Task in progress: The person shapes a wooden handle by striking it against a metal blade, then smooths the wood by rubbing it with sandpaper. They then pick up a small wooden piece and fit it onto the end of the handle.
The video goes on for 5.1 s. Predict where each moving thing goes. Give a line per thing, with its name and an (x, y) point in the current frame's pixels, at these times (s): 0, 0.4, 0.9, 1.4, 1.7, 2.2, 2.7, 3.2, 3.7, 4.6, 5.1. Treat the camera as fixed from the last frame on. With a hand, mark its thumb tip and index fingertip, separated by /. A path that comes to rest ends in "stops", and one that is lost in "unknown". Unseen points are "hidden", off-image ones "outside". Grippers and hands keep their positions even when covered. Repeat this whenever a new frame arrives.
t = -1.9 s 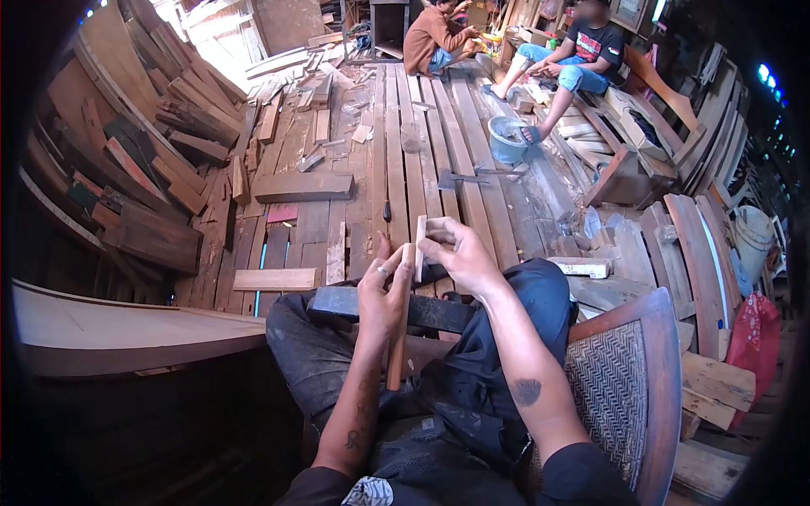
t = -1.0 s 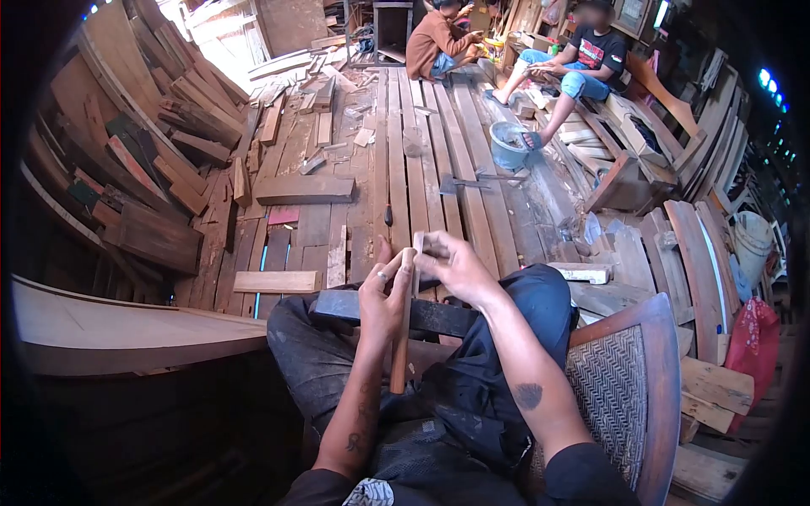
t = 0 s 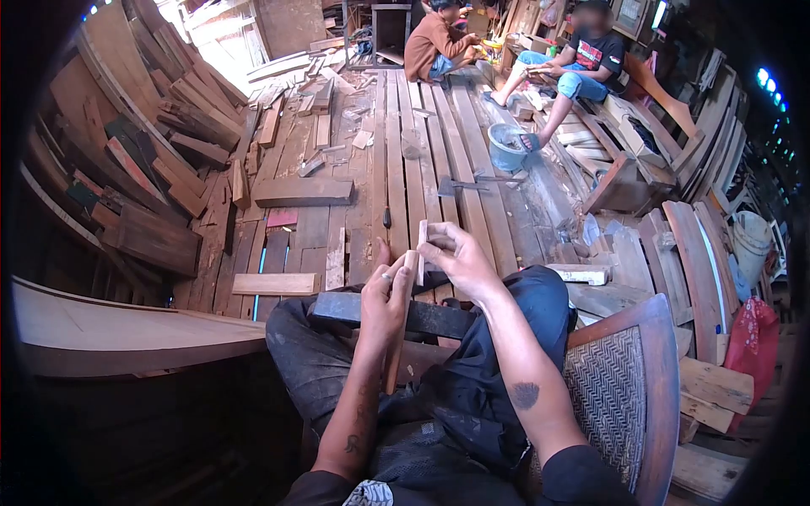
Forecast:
flat sandpaper pad: (421, 252) (418, 263) (415, 268) (415, 268) (414, 270) (415, 271) (421, 261) (423, 252) (420, 260) (423, 253) (419, 260)
right hand: (418, 247)/(419, 232) (417, 254)/(417, 239) (412, 263)/(414, 250) (411, 264)/(413, 250) (412, 266)/(413, 252) (411, 265)/(411, 253) (417, 258)/(419, 247) (421, 251)/(420, 240) (419, 255)/(421, 245) (419, 250)/(418, 241) (417, 257)/(417, 246)

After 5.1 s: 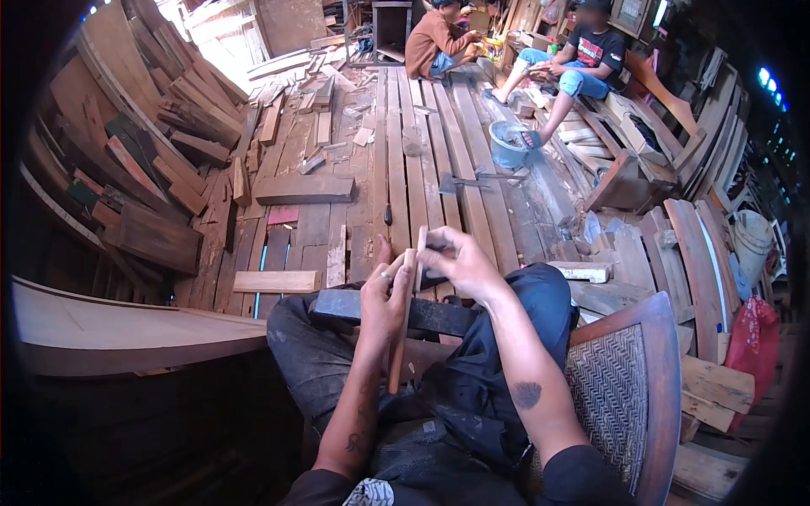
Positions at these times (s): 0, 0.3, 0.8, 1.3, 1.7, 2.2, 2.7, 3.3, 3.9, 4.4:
right hand: (418, 254)/(418, 243) (422, 246)/(421, 235) (419, 251)/(424, 238) (415, 260)/(419, 243) (421, 245)/(427, 228) (416, 257)/(421, 241) stops

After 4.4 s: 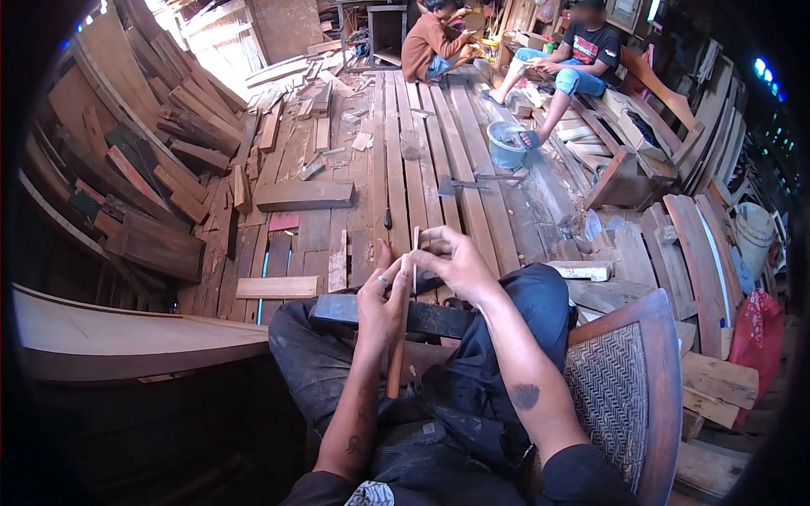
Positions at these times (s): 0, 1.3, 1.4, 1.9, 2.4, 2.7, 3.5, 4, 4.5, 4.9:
flat sandpaper pad: (415, 258) (418, 256) (413, 266) (420, 255) (419, 255) (421, 255) (420, 256) (411, 273) (410, 278) (414, 261)

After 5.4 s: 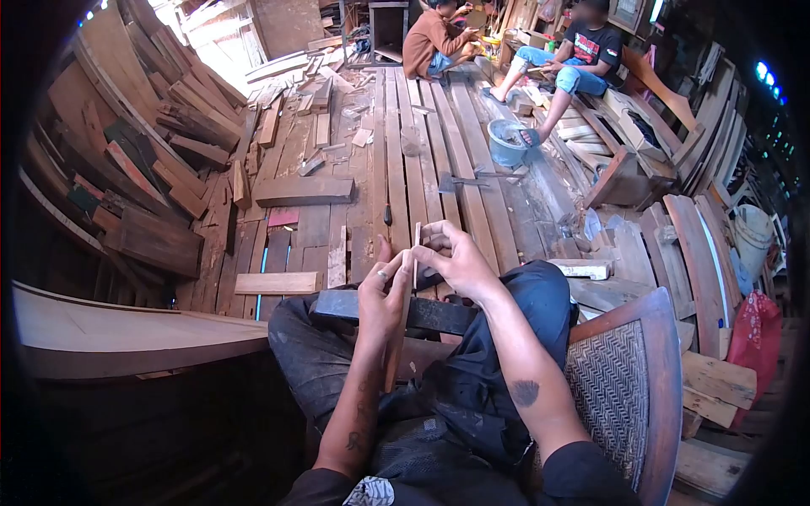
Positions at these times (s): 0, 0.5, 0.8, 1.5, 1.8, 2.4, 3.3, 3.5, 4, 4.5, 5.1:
long wooden handle: (397, 321) (397, 322) (396, 322) (398, 318) (441, 282) (438, 274) (434, 304) stops
flat sandpaper pad: (416, 253) (417, 257) (417, 251) (469, 208) (486, 202) (480, 217) (454, 240) (460, 225) (454, 237) (461, 225) (445, 241)
left hand: (402, 268)/(403, 252) (400, 268)/(401, 253) (402, 268)/(403, 253) (410, 258)/(412, 251) (456, 208)/(456, 190) (449, 210)/(453, 203) (437, 237)/(438, 230) (442, 242)/(441, 234) (435, 238)/(439, 233) (439, 242)/(444, 239) (428, 238)/(433, 240)
right hand: (414, 250)/(419, 238) (411, 254)/(417, 244) (412, 250)/(417, 238) (458, 211)/(466, 203) (493, 196)/(491, 194) (478, 224)/(482, 202) (449, 247)/(448, 227) (454, 231)/(457, 217) (452, 249)/(450, 227) (460, 241)/(460, 218) (448, 259)/(444, 236)

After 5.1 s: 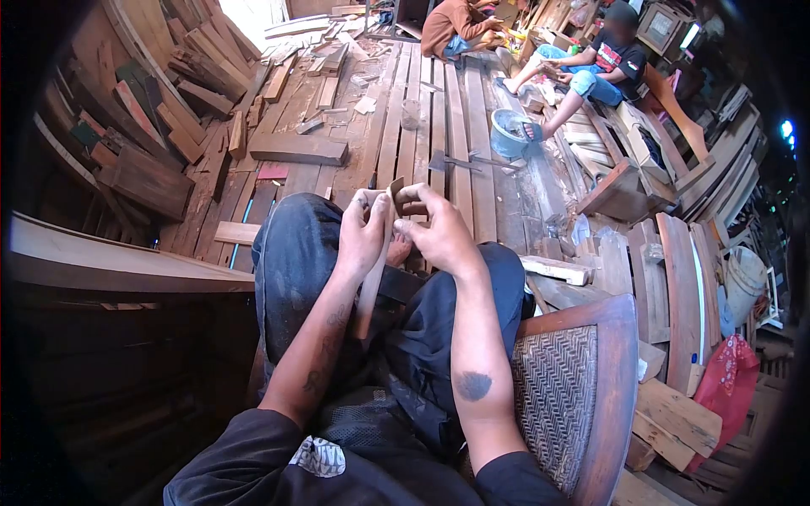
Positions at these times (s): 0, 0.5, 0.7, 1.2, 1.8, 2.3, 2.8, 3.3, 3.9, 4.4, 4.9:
flat sandpaper pad: (399, 202) (394, 205) (412, 194) (413, 195) (417, 196) (421, 191) (421, 191) (413, 199) (417, 193) (406, 207) (403, 209)
left hand: (384, 198)/(391, 202) (380, 194)/(391, 199) (387, 199)/(394, 205) (396, 208)/(401, 203) (397, 205)/(402, 196) (397, 207)/(400, 199) (399, 209)/(403, 200) (397, 207)/(401, 197) (397, 206)/(401, 197) (391, 203)/(397, 192) (392, 202)/(396, 191)
right hand: (400, 222)/(399, 197) (397, 225)/(396, 201) (406, 216)/(408, 193) (411, 212)/(413, 192) (409, 213)/(415, 191) (410, 208)/(413, 192) (409, 201)/(416, 188) (406, 202)/(411, 191) (407, 204)/(411, 192) (403, 208)/(402, 190) (403, 210)/(406, 189)

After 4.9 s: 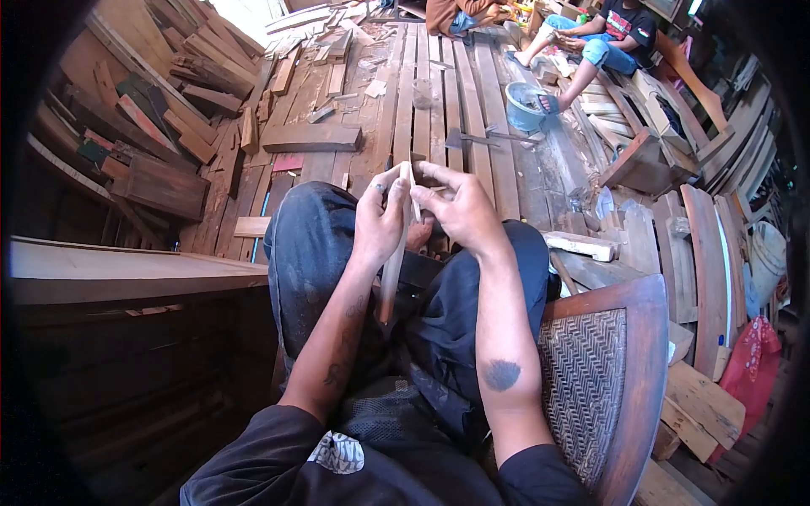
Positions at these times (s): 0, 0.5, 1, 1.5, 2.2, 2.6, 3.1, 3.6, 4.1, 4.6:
flat sandpaper pad: (415, 190) (424, 178) (432, 165) (432, 161) (423, 165) (420, 170) (426, 171) stops
right hand: (414, 190)/(417, 169) (419, 188)/(422, 166) (426, 185)/(429, 158) (427, 183)/(436, 142) (425, 185)/(432, 149) (418, 193)/(421, 158) (431, 189)/(428, 154) stops

